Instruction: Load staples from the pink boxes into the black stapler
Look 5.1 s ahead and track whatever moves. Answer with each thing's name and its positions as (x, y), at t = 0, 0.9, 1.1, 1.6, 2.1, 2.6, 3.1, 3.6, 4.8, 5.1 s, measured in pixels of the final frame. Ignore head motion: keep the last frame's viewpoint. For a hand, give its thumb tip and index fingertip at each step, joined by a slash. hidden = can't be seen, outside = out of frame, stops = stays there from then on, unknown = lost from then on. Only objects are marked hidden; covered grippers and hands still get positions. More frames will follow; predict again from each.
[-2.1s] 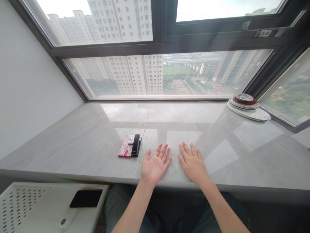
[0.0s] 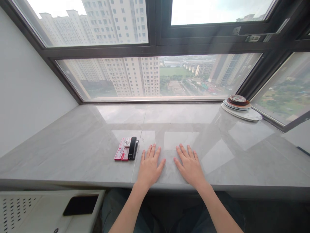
black stapler: (133, 148) (139, 141) (157, 143) (165, 142) (175, 144) stops
pink staple box: (125, 153) (125, 153) (125, 153) (125, 153) (125, 153) (149, 155) (166, 159) (173, 158) stops
left hand: (164, 161)/(163, 148) (161, 164)/(164, 157) (160, 161)/(161, 163) (164, 159)/(165, 148) (162, 158)/(161, 147) (149, 162)/(151, 149) (166, 164)/(165, 155) (165, 162)/(164, 157) (165, 157)/(168, 154) (159, 151)/(160, 147)
right hand: (178, 160)/(177, 148) (140, 144)/(140, 138) (160, 145)/(154, 137) (163, 139)/(162, 136) (197, 142)/(191, 141) (181, 157)/(181, 153) (172, 156)/(174, 160) (181, 155)/(183, 156) (174, 163)/(173, 157) (171, 162)/(170, 160)

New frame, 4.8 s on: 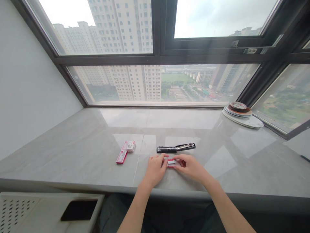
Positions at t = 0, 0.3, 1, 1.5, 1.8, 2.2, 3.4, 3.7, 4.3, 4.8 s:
black stapler: (175, 149) (175, 149) (178, 153) (177, 153) (178, 153) (168, 154) (174, 157) stops
pink staple box: (122, 158) (122, 158) (122, 158) (122, 158) (122, 158) (122, 158) (122, 158) (122, 158) (149, 165) (168, 163)
left hand: (166, 160)/(169, 158) (161, 155)/(161, 151) (165, 160)/(164, 154) (165, 160)/(164, 154) (166, 159)/(165, 154) (165, 160)/(165, 154) (166, 169)/(170, 151) (149, 156)/(146, 150) (151, 171)/(152, 158) (173, 173)/(173, 156)
right hand: (176, 166)/(174, 161) (172, 166)/(171, 164) (169, 156)/(167, 153) (176, 160)/(174, 158) (190, 153)/(187, 150) (172, 157)/(170, 155) (175, 156)/(174, 154) (174, 156)/(174, 154) (174, 156)/(174, 155) (175, 158)/(174, 157)

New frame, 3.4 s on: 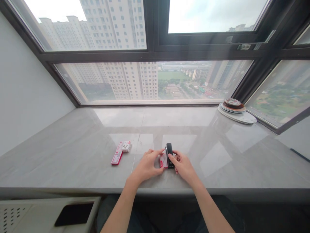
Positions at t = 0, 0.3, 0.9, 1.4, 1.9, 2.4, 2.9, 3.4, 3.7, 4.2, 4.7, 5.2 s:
black stapler: (170, 155) (170, 156) (169, 156) (170, 158) (170, 157) (170, 157) (170, 157) (169, 157) (169, 157) (206, 150) (226, 150) (225, 151)
pink staple box: (164, 161) (162, 164) (162, 164) (162, 164) (162, 164) (162, 164) (162, 164) (162, 166) (164, 167) (204, 159) (222, 161) (218, 159)
pink staple box: (117, 159) (117, 159) (144, 165) (164, 163) (163, 164) (163, 164) (163, 164) (163, 166) (164, 167) (204, 158) (222, 159) (219, 156)
pink staple box: (121, 147) (121, 147) (121, 147) (121, 147) (120, 152) (164, 161) (164, 160) (163, 161) (164, 162) (203, 153) (222, 154) (220, 153)
small white patterned box: (126, 146) (126, 146) (126, 146) (126, 146) (126, 146) (126, 146) (127, 145) (162, 149) (163, 149) (197, 143) (214, 143) (212, 143)
left hand: (162, 168)/(166, 150) (144, 156)/(141, 150) (147, 171)/(147, 158) (169, 172)/(168, 155) (119, 157)/(120, 147) (162, 169)/(164, 155) (130, 144)/(129, 143) (158, 145)/(160, 146) (161, 149)/(161, 146) (198, 142)/(188, 137) (215, 142)/(202, 139) (162, 160)/(165, 155)
right hand: (170, 155)/(170, 153) (170, 155)/(171, 153) (170, 155)/(170, 154) (170, 157)/(170, 156) (171, 157)/(171, 156) (170, 157)/(170, 156) (170, 165)/(175, 154) (167, 171)/(166, 155) (168, 171)/(165, 156) (205, 162)/(203, 157) (225, 159)/(227, 150) (180, 166)/(177, 155)

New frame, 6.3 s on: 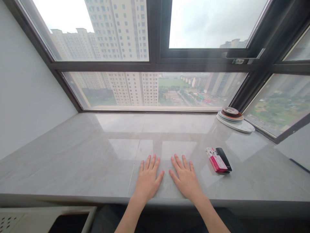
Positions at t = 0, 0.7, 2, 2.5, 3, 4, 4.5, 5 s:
black stapler: (224, 160) (224, 160) (224, 160) (224, 160) (224, 160) (184, 168) stops
pink staple box: (217, 168) (217, 168) (217, 168) (217, 168) (217, 168) (217, 168) (217, 168) (156, 165)
pink staple box: (217, 165) (217, 165) (217, 165) (217, 165) (217, 165) (147, 159) (138, 154) (138, 154)
pink staple box: (219, 162) (219, 162) (219, 162) (219, 162) (219, 162) (145, 159) (131, 163) (130, 166)

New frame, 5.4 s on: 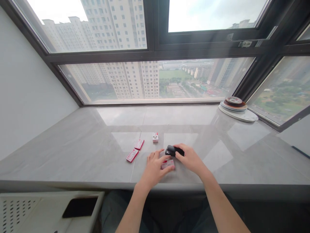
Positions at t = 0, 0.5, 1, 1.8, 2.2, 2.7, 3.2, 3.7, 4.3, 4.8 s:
black stapler: (174, 151) (168, 150) (175, 150) (175, 150) (175, 150) (175, 150) (175, 150) (167, 149) (167, 148) (170, 149)
pink staple box: (168, 165) (168, 165) (168, 163) (164, 164) (162, 163) (169, 163) (168, 162) (169, 162) (155, 162) (139, 155)
left hand: (172, 167)/(171, 158) (166, 171)/(166, 155) (163, 169)/(164, 162) (160, 169)/(162, 162) (160, 168)/(163, 157) (158, 166)/(158, 161) (160, 160)/(162, 162) (164, 160)/(165, 156) (157, 163)/(156, 161) (142, 155)/(141, 148)
right hand: (178, 152)/(173, 148) (169, 143)/(168, 143) (183, 156)/(182, 163) (164, 152)/(164, 154) (160, 153)/(160, 155) (178, 159)/(179, 162) (179, 161)/(182, 165) (170, 147)/(172, 144) (167, 148)/(167, 146) (169, 147)/(169, 145)

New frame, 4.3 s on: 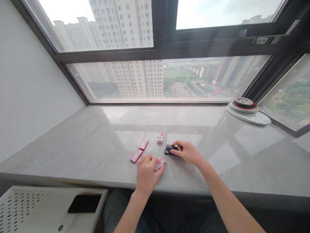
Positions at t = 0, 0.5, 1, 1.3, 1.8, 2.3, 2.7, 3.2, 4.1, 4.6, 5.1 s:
black stapler: (172, 150) (176, 151) (179, 154) (178, 152) (150, 152) (137, 150) stops
pink staple box: (159, 164) (143, 156) (155, 149) hidden hidden hidden hidden (129, 154) stops
pink staple box: (143, 144) (144, 144) hidden hidden hidden hidden hidden hidden (128, 144) stops
pink staple box: (136, 155) (139, 152) hidden hidden hidden hidden hidden (125, 153) stops
small white patterned box: (160, 138) (160, 138) (160, 138) (160, 138) (145, 145) (132, 143) stops
left hand: (162, 165)/(160, 163) (146, 156)/(145, 148) (158, 148)/(154, 137) (163, 146)/(161, 138) (145, 154)/(146, 145) (131, 150)/(134, 143) (129, 149)/(133, 143) (124, 150)/(129, 143) (172, 166)/(170, 151) stops
right hand: (172, 151)/(173, 148) (175, 150)/(175, 147) (178, 150)/(177, 151) (179, 151)/(176, 148) (149, 157)/(149, 150) (137, 163)/(138, 147) (136, 162)/(137, 148) (149, 157)/(154, 142) unknown

